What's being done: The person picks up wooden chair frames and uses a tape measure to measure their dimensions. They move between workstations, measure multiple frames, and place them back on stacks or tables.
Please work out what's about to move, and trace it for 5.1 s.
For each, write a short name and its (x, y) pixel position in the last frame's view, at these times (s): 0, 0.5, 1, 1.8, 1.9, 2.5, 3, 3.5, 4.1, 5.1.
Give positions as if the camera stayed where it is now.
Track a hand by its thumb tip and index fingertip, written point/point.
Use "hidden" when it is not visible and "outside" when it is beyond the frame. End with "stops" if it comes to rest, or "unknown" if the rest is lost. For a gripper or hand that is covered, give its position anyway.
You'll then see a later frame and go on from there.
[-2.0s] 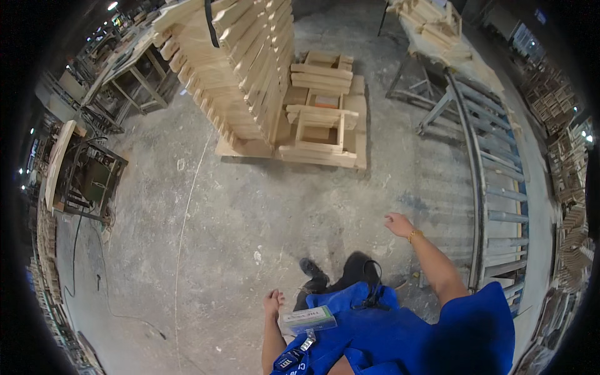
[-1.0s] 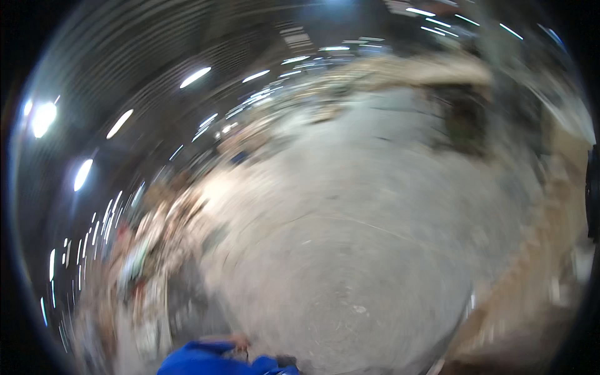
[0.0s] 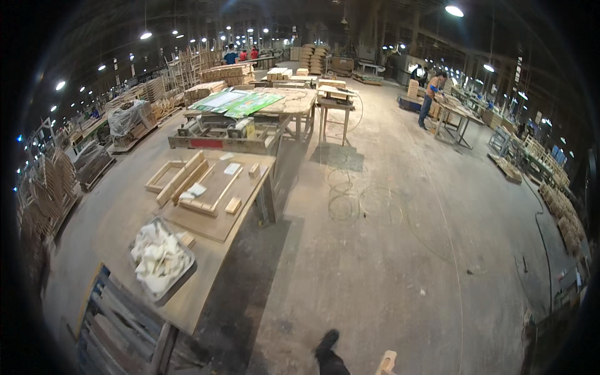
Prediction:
wooden chair side frame: (386, 364) (363, 186) (340, 102) (291, 97) (291, 98) (296, 90) (293, 99) (274, 84) (303, 110) (299, 181)
left hand: (317, 345)/(318, 341) (332, 248)/(333, 248) (324, 178)/(324, 180) (323, 152)/(322, 153) (322, 145)/(321, 146) (316, 93)/(309, 94) (317, 104)/(312, 102) (280, 73)/(281, 74) (335, 124)/(327, 122) (373, 200)/(384, 210)
right hand: (369, 367)/(377, 366) (373, 217)/(378, 214) (354, 130)/(358, 126) (314, 97)/(309, 95) (315, 97)/(309, 95) (318, 96)/(310, 91) (321, 86)/(317, 90) (306, 90)/(302, 93) (307, 95)/(295, 105) (241, 175)/(246, 182)

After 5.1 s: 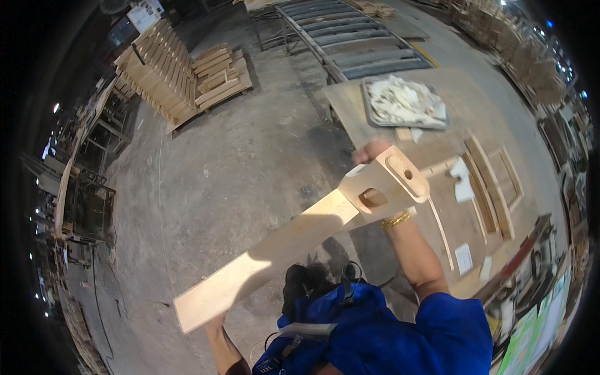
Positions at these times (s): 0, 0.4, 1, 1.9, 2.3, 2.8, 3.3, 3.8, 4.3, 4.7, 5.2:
wooden chair side frame: (300, 234) (216, 139) (194, 89) (216, 41) (257, 52) (245, 51) (238, 50) (240, 55) (244, 65) (248, 65) (249, 64)
wooden chair side frame: (217, 88) (217, 88) (217, 88) (217, 88) (215, 90) (201, 87) (199, 80) (199, 89) (201, 95) (216, 99) (219, 100)
tape measure with yellow blade: hidden hidden (290, 81) hidden hidden hidden hidden (245, 47) (248, 59) (250, 57) (244, 67)
left hand: (218, 294)/(201, 282) (186, 211)/(183, 204) (200, 117)/(193, 121) (216, 56)/(215, 55) (216, 96)/(218, 100) (202, 90)/(204, 92) (198, 81)/(202, 84) (200, 91)/(204, 92) (203, 97)/(206, 97) (214, 101)/(214, 105) (208, 87)/(214, 93)
right hand: (366, 148)/(363, 163) (272, 100)/(273, 106) (291, 74)/(289, 76) (230, 49)/(232, 50) (253, 36)/(259, 39) (247, 34)/(253, 37) (243, 34)/(246, 37) (246, 45)/(249, 48) (249, 58)/(253, 60) (253, 56)/(256, 59) (245, 46)/(249, 46)

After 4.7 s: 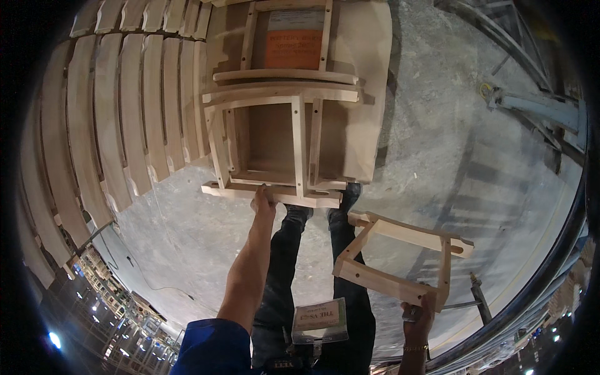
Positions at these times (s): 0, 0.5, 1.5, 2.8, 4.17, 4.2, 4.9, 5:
wooden chair side frame: (401, 261) (422, 223) (319, 101) (312, 94) stops
tape measure with yellow blade: (411, 312) (383, 294) (331, 257) hidden hidden hidden hidden hidden
left hand: (263, 182)/(263, 184) (251, 197)/(270, 196) (229, 155)/(219, 136) unknown
right hand: (424, 296)/(425, 286) (426, 335)/(441, 317) (317, 239)/(323, 233) unknown

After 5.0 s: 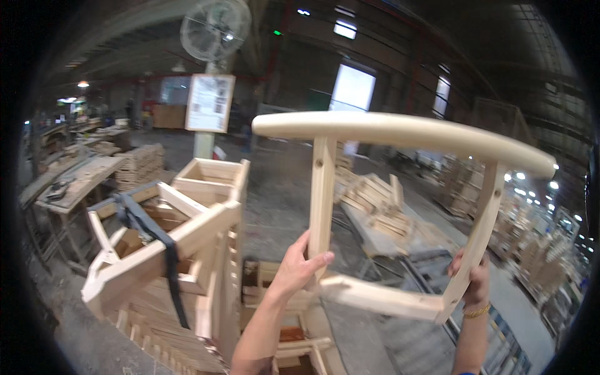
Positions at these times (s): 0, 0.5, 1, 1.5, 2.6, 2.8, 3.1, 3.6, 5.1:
wooden chair side frame: (398, 214) (500, 351) hidden hidden hidden hidden hidden hidden hidden
left hand: (328, 256)/(311, 229) (452, 356)/(451, 346) (526, 366)/(525, 361) unknown
right hand: (469, 272)/(455, 255) outside/(513, 370) unknown

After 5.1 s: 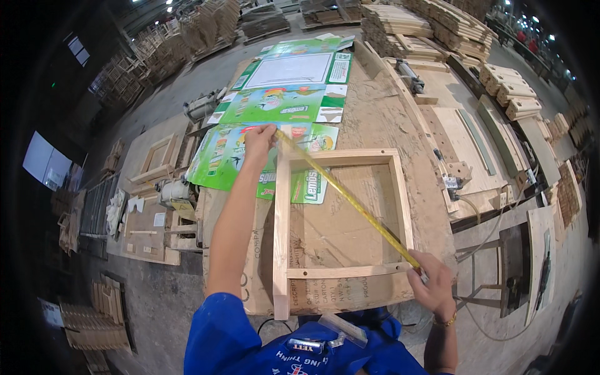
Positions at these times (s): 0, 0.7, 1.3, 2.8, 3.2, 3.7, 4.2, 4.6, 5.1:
tape measure with yellow blade: (422, 273) (425, 288) (410, 285) stops
right hand: (413, 271)/(412, 254) (428, 282)/(429, 272) (422, 279)/(423, 277) stops

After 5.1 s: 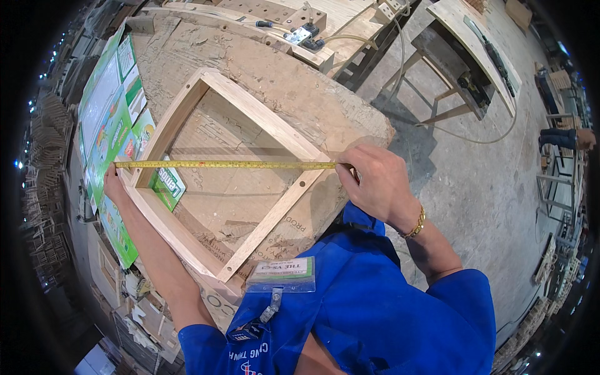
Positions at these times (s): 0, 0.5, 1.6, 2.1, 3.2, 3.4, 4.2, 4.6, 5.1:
wooden chair side frame: (223, 175) (223, 175) (223, 175) (223, 175) (223, 175) (223, 175) (223, 175) (208, 184) (202, 220)
tape measure with yellow blade: (348, 171) (350, 161) (351, 162) (352, 168) (350, 172) (351, 172) (407, 142) (399, 121) (326, 100)
left hand: (111, 161)/(113, 162) (109, 162)/(112, 163) (111, 161)/(113, 163) (110, 161)/(115, 162) (109, 162)/(113, 162) (111, 160)/(114, 160) (174, 208)/(174, 189) (242, 253)/(239, 248) (162, 313)/(161, 306)
right hand: (345, 167)/(347, 163) (346, 158)/(346, 154) (346, 159)/(347, 155) (347, 166)/(347, 161) (344, 168)/(352, 168) (345, 167)/(352, 168) (394, 142)/(390, 139) (395, 118)/(389, 119) (322, 104)/(322, 106)

